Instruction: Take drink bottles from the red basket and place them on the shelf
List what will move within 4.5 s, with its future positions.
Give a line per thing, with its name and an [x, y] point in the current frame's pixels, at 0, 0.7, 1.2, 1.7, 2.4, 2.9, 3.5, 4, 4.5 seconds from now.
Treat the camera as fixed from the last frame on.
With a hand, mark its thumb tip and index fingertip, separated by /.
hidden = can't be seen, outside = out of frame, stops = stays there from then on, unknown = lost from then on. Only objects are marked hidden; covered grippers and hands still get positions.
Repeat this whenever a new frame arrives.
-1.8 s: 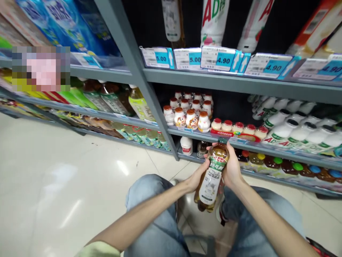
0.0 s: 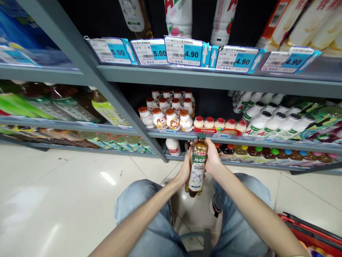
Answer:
amber tea bottle with green and white label: [197, 166] [196, 170] [198, 167] [201, 175] [201, 173] [201, 172] [200, 174] [200, 173] [200, 178]
left hand: [190, 149]/[206, 161] [191, 153]/[205, 166] [191, 151]/[206, 163] [192, 155]/[213, 174] [197, 154]/[212, 171] [193, 152]/[212, 170] [192, 153]/[212, 169] [194, 153]/[211, 167] [191, 154]/[209, 175]
right hand: [203, 138]/[197, 141] [205, 143]/[202, 145] [191, 149]/[198, 143] [204, 138]/[200, 140] [202, 140]/[202, 143] [201, 139]/[203, 143] [201, 140]/[197, 143] [198, 143]/[200, 146] [197, 146]/[195, 147]

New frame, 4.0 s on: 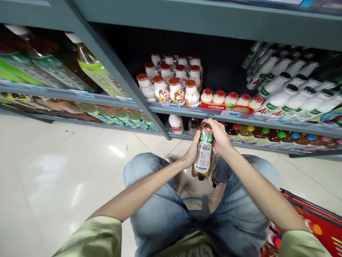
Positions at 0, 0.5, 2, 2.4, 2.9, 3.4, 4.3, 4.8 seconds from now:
left hand: [198, 129]/[215, 145] [195, 130]/[213, 151] [201, 130]/[214, 148] [204, 133]/[216, 147] [209, 135]/[212, 145] [201, 129]/[212, 141] [210, 136]/[212, 137] [195, 129]/[211, 141]

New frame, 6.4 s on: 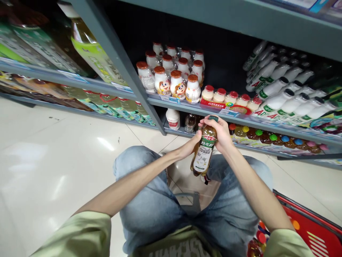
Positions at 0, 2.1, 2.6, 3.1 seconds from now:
amber tea bottle with green and white label: [204, 148] [221, 120] [222, 125] [221, 125]
right hand: [204, 120]/[206, 119] [237, 97]/[219, 86] [238, 100]/[226, 84] [236, 101]/[220, 96]

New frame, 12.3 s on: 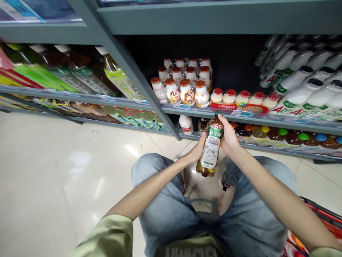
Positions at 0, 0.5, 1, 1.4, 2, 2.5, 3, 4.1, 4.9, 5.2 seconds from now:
right hand: [218, 114]/[216, 118] [218, 115]/[217, 120] [218, 115]/[218, 120] [218, 116]/[217, 120] [217, 117]/[217, 120] [215, 114]/[213, 118] [244, 123]/[246, 117] [238, 131]/[242, 116] [233, 127]/[242, 112] [232, 127]/[243, 112]

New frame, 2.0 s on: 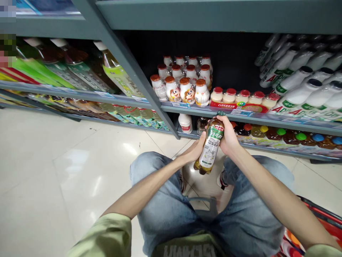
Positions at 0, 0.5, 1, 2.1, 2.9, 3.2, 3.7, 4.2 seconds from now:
left hand: [205, 132]/[215, 142] [210, 138]/[218, 141] [220, 147]/[219, 150] [214, 139]/[220, 145] [210, 137]/[220, 145] [215, 142]/[222, 151] stops
right hand: [216, 116]/[217, 119] [215, 113]/[213, 116] [243, 122]/[245, 116] [237, 130]/[241, 115] [232, 125]/[242, 111] [232, 126]/[243, 111] [232, 126]/[243, 113] [229, 120]/[241, 115]

